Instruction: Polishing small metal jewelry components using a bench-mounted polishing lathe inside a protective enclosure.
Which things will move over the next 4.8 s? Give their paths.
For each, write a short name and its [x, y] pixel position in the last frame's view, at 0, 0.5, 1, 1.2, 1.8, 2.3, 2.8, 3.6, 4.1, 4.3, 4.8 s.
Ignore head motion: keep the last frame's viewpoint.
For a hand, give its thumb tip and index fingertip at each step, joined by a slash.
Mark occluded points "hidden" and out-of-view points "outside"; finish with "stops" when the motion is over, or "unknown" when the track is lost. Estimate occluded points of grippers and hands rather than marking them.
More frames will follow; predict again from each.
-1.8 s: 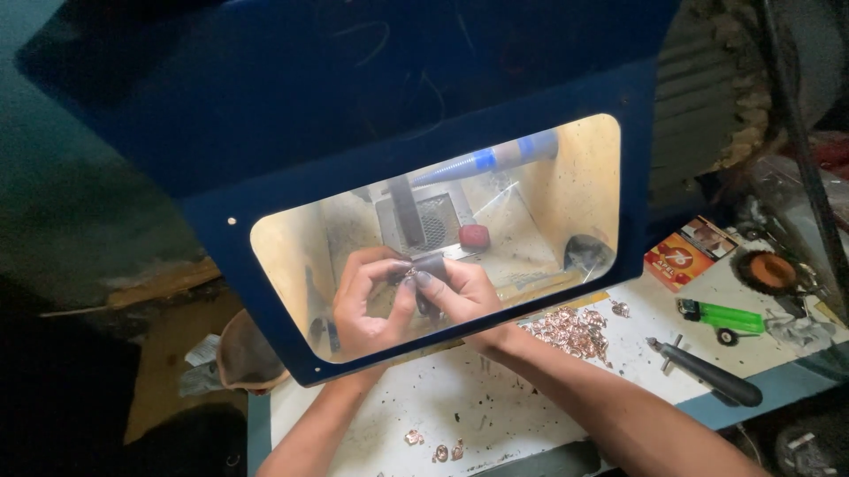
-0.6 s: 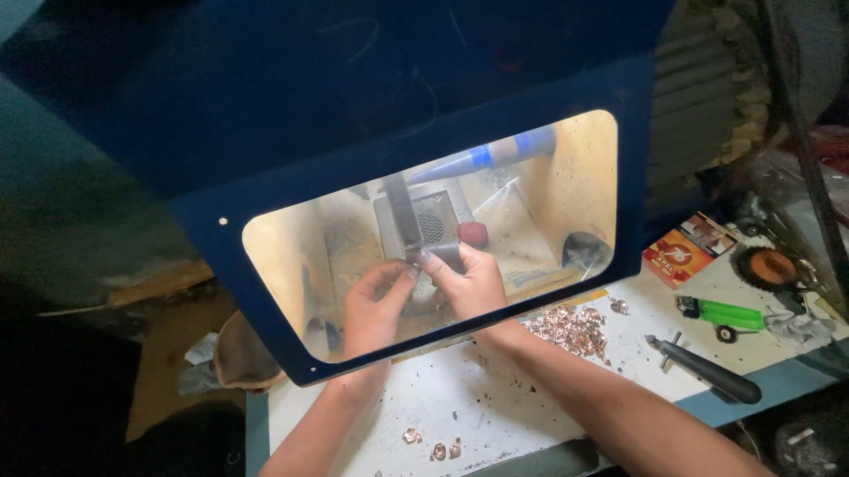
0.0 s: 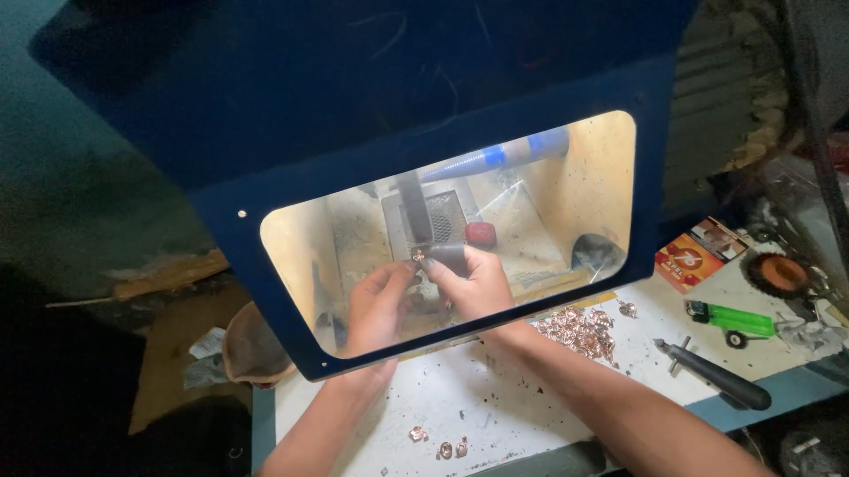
left hand: [419, 262]/[425, 262] [419, 263]/[410, 265] [421, 255]/[409, 247] [421, 253]/[409, 245] [420, 249]/[411, 247] [422, 251]/[411, 250] [416, 252]/[408, 249] [418, 254]/[404, 252] [421, 272]/[413, 256] [420, 277]/[420, 259] [420, 276]/[418, 268]
right hand: [421, 260]/[418, 266] [425, 262]/[420, 268] [423, 250]/[421, 262] [425, 250]/[424, 262] [422, 250]/[424, 262] [422, 253]/[424, 262] [419, 253]/[419, 262] [419, 257]/[420, 266] [426, 266]/[424, 281] [417, 268]/[412, 274] [424, 277]/[415, 273]

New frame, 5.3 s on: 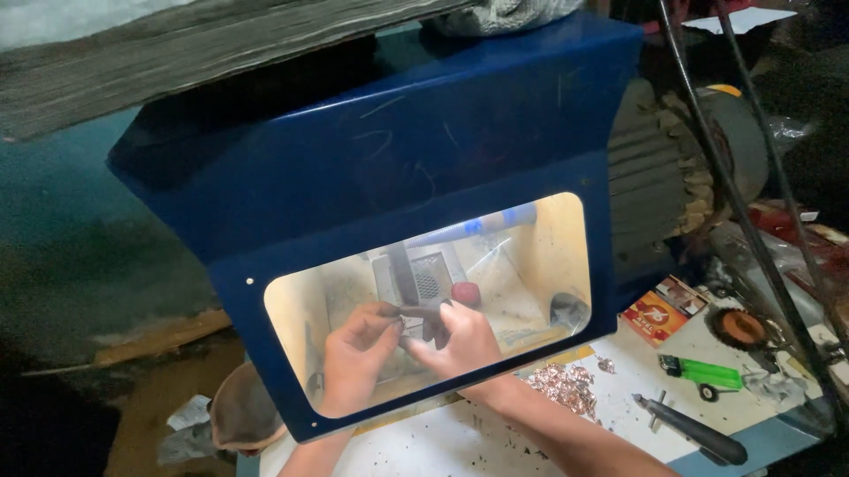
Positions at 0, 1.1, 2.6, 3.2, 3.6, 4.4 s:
left hand: [399, 325]/[402, 332] [401, 313]/[402, 304] [401, 310]/[395, 305] [399, 305]/[395, 297] [397, 318]/[394, 311] [400, 326]/[407, 319]
right hand: [403, 339]/[429, 341] [410, 311]/[418, 329] [400, 308]/[407, 327] [394, 302]/[414, 327] [402, 311]/[401, 330] [405, 329]/[401, 323]

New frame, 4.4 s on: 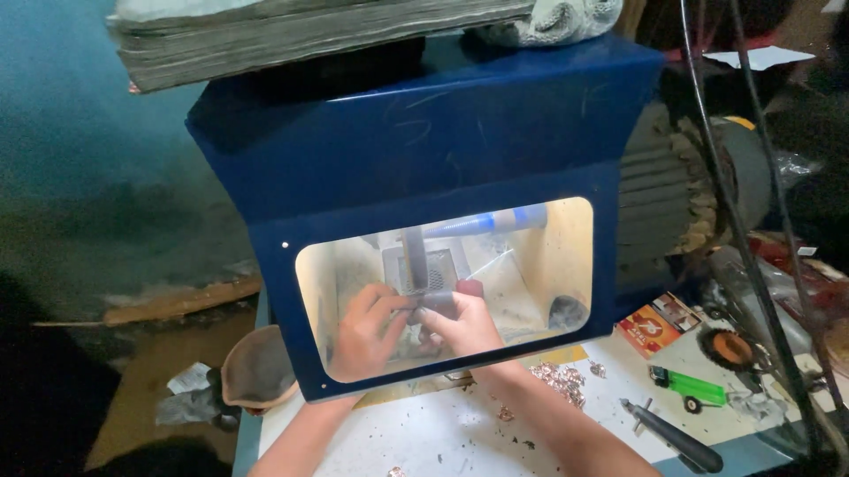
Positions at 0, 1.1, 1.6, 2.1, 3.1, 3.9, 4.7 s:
small copper jewelry piece: [414, 309] [418, 306] [419, 296] [418, 293] [413, 292] [421, 291] [411, 292]
left hand: [406, 309]/[413, 303] [413, 312]/[408, 304] [414, 297]/[403, 302] [412, 294]/[391, 300] [410, 293]/[385, 308] [416, 295]/[409, 297] [410, 295]/[398, 306]
right hand: [411, 311]/[407, 306] [424, 304]/[435, 277] [420, 299]/[408, 307] [420, 295]/[413, 305] [412, 293]/[413, 311] [423, 295]/[425, 314] [414, 294]/[405, 312]

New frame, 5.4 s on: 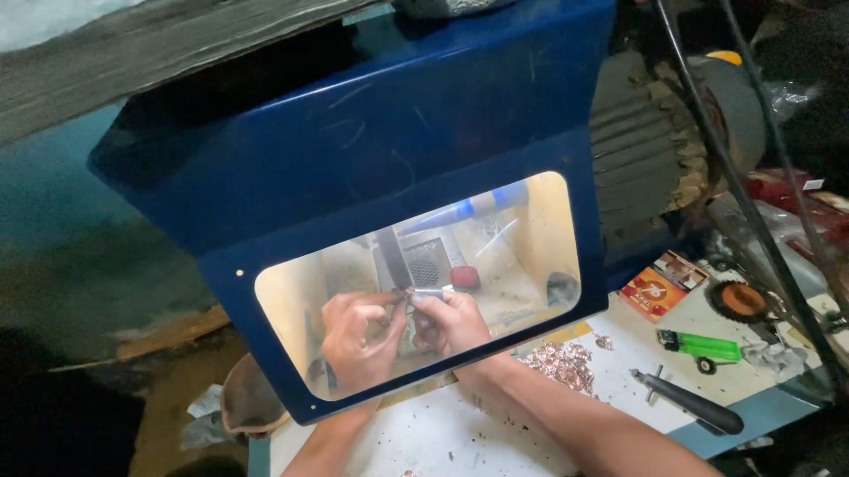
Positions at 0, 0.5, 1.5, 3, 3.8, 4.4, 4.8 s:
right hand: [412, 298]/[419, 313] [407, 297]/[426, 313] [402, 293]/[414, 322] [404, 295]/[409, 318] [406, 298]/[402, 310] [401, 292]/[418, 321] [397, 297]/[408, 321]

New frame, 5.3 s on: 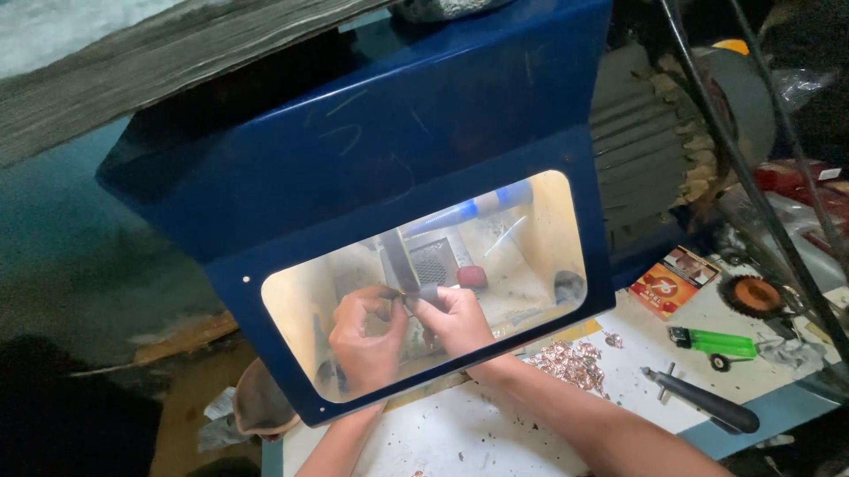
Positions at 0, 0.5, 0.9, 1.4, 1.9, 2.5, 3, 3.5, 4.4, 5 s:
left hand: [400, 299]/[394, 309] [391, 305]/[379, 320] [395, 306]/[389, 312] [405, 303]/[392, 299] [399, 298]/[393, 294] [400, 310]/[397, 295] [398, 314]/[396, 307] [401, 314]/[402, 309] [401, 303]/[405, 293] [370, 300]/[397, 301]
right hand: [404, 295]/[407, 318] [415, 307]/[426, 328] [408, 306]/[407, 323] [412, 304]/[408, 317] [405, 294]/[405, 311] [403, 311]/[405, 328] [408, 325]/[427, 328] [412, 315]/[443, 333] [402, 298]/[415, 318] [436, 346]/[409, 341]

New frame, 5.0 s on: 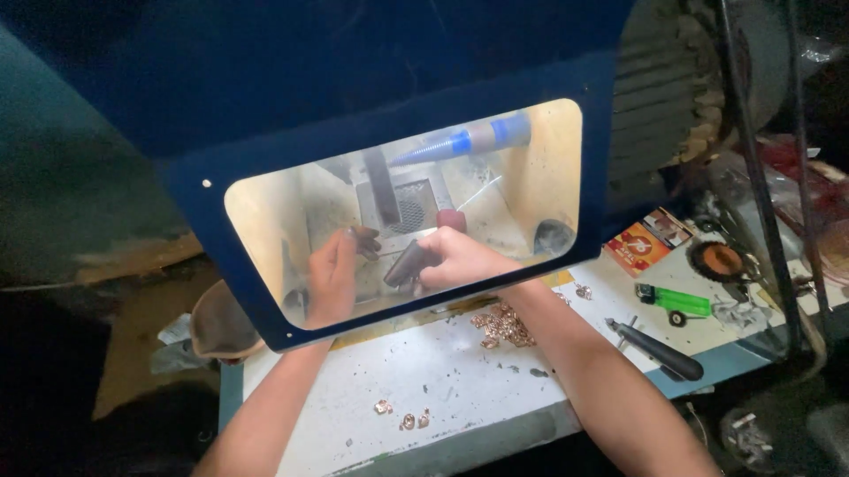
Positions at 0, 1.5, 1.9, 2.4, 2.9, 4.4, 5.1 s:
small copper jewelry piece: [424, 420] [420, 411] [409, 334] [399, 255] [381, 244] [372, 236] [372, 235]
small green polishing compound lump: hidden [406, 246] [406, 246] [406, 246] hidden [390, 237] [403, 230]
left hand: [349, 230]/[377, 235] [357, 235]/[381, 243] [357, 233]/[380, 240] [397, 262]/[394, 247] [379, 249]/[377, 238] [372, 239]/[367, 231] [374, 239]/[367, 230]
right hand: [416, 282]/[388, 276] [427, 403]/[401, 400] [391, 302]/[384, 270] [384, 262]/[402, 218] [433, 261]/[421, 256] [379, 238]/[398, 211] [391, 235]/[418, 200]

